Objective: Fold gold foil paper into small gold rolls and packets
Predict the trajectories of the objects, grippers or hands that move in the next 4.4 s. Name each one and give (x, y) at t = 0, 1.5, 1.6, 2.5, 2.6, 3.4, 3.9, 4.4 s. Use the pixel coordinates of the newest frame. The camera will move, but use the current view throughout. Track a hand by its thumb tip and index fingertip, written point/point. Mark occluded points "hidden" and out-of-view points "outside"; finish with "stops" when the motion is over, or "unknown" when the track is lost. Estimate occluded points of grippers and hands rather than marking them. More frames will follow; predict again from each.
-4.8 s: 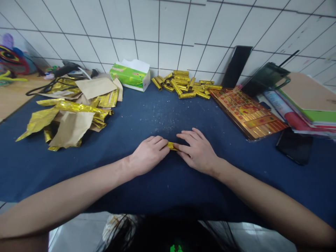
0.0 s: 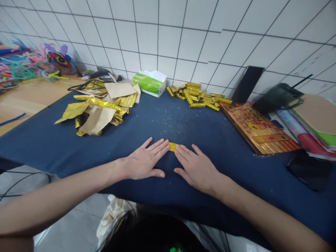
folded gold foil paper strip: (173, 147) (177, 146) stops
left hand: (166, 176)/(170, 148) (172, 156)/(175, 136) (175, 156)/(175, 136) (178, 182)/(177, 151) (178, 183)/(177, 151) (175, 172)/(173, 149) (177, 171)/(179, 144) (173, 161)/(174, 139)
right hand: (176, 168)/(174, 153) (173, 202)/(169, 166) (173, 202)/(169, 166) (187, 155)/(184, 149) (187, 156)/(185, 149) (182, 162)/(184, 146) (178, 177)/(177, 157) (181, 164)/(181, 153)

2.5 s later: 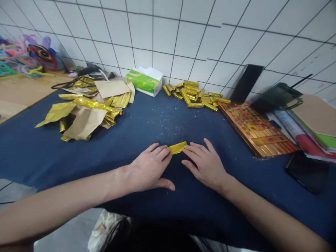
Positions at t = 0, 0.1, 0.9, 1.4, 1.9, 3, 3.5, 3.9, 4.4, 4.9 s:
left hand: (175, 191)/(174, 155) (176, 191)/(174, 155) (172, 179)/(170, 153) (174, 178)/(177, 147) (170, 167)/(171, 141) (179, 195)/(178, 160) (167, 154)/(169, 139) (177, 173)/(182, 145) (174, 190)/(175, 157) (176, 200)/(176, 159)
right hand: (185, 160)/(182, 152) (185, 161)/(182, 152) (180, 167)/(181, 150) (176, 185)/(175, 161) (179, 171)/(179, 157) (179, 164)/(180, 146) (177, 175)/(177, 153) (177, 174)/(177, 153) (184, 159)/(182, 146) (175, 180)/(172, 153)

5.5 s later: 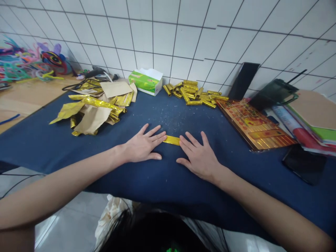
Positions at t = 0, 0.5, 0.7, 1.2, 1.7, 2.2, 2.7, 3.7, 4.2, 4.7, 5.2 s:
folded gold foil paper strip: (172, 140) (174, 141) (176, 141) (174, 140) (172, 140) (168, 139) (176, 141) (177, 149) (177, 145) (181, 136) (177, 123)
left hand: (162, 158)/(167, 138) (186, 175)/(185, 140) (173, 168)/(176, 140) unknown
right hand: (177, 159)/(178, 143) (176, 161)/(178, 142) (177, 161)/(178, 142) (182, 155)/(183, 142) (176, 164)/(176, 145) (178, 162)/(177, 146) (182, 153)/(181, 140) (178, 158)/(175, 142) (181, 151)/(178, 138) (189, 141)/(185, 139) (181, 125)/(182, 126)

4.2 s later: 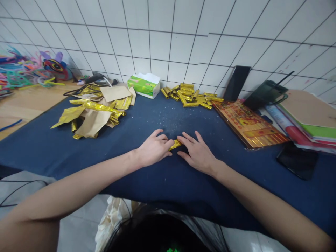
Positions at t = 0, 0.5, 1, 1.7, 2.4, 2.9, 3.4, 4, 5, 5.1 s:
folded gold foil paper strip: (175, 145) (179, 137) (175, 124) (176, 126) (178, 129) (182, 128) (179, 130) (177, 132) stops
left hand: (171, 153)/(170, 147) (171, 134)/(178, 132) (179, 123)/(176, 123) (175, 119)/(173, 122) (174, 138)/(175, 135) (179, 138)/(179, 135) (177, 137)/(175, 136) (177, 130)/(175, 134) stops
right hand: (179, 151)/(176, 139) (186, 141)/(182, 140) (178, 125)/(180, 127) (177, 132)/(177, 133) (185, 122)/(185, 126) (179, 128)/(183, 136) (185, 122)/(184, 134) (182, 126)/(181, 131) stops

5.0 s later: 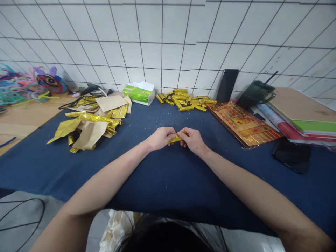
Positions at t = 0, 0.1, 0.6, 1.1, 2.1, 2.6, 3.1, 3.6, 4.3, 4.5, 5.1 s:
folded gold foil paper strip: (175, 139) (176, 139) (177, 131) (177, 132) (176, 133) (176, 129) (174, 128) (175, 132) (177, 140) (175, 135) (170, 136)
left hand: (177, 136)/(175, 140) (176, 135)/(175, 139) (172, 131)/(173, 135) (178, 131)/(173, 131) (175, 138)/(172, 139) (169, 129)/(173, 130) (170, 128)/(171, 116) (172, 127)/(171, 132) (178, 131)/(172, 139) (174, 127)/(170, 135) (174, 126)/(168, 134)
right hand: (177, 133)/(178, 137) (177, 132)/(178, 136) (179, 130)/(181, 139) (182, 128)/(184, 138) (183, 129)/(187, 140) (183, 128)/(179, 128) (180, 131)/(181, 124) (177, 133)/(178, 135) (175, 135)/(178, 142) (175, 135)/(178, 142) (175, 135)/(180, 144)

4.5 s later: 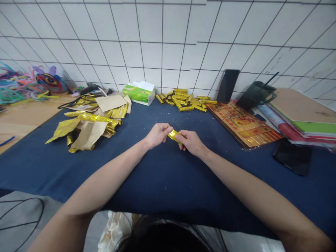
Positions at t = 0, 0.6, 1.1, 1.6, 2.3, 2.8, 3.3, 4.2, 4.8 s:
folded gold foil paper strip: (175, 136) (170, 136) (170, 135) (171, 131) (169, 131) (170, 134) (175, 138) (165, 125) (172, 133)
left hand: (174, 128)/(169, 135) (173, 127)/(168, 135) (168, 129)/(163, 133) (168, 123)/(165, 129) (163, 125)/(164, 125) (168, 129)/(167, 131) (172, 134)/(171, 136) (158, 119)/(156, 122) (166, 129)/(168, 128)
right hand: (175, 135)/(177, 142) (175, 135)/(180, 144) (176, 134)/(179, 143) (178, 131)/(180, 141) (175, 136)/(173, 131) (177, 134)/(174, 137) (173, 139)/(173, 140) (177, 133)/(176, 138) (179, 131)/(179, 139)

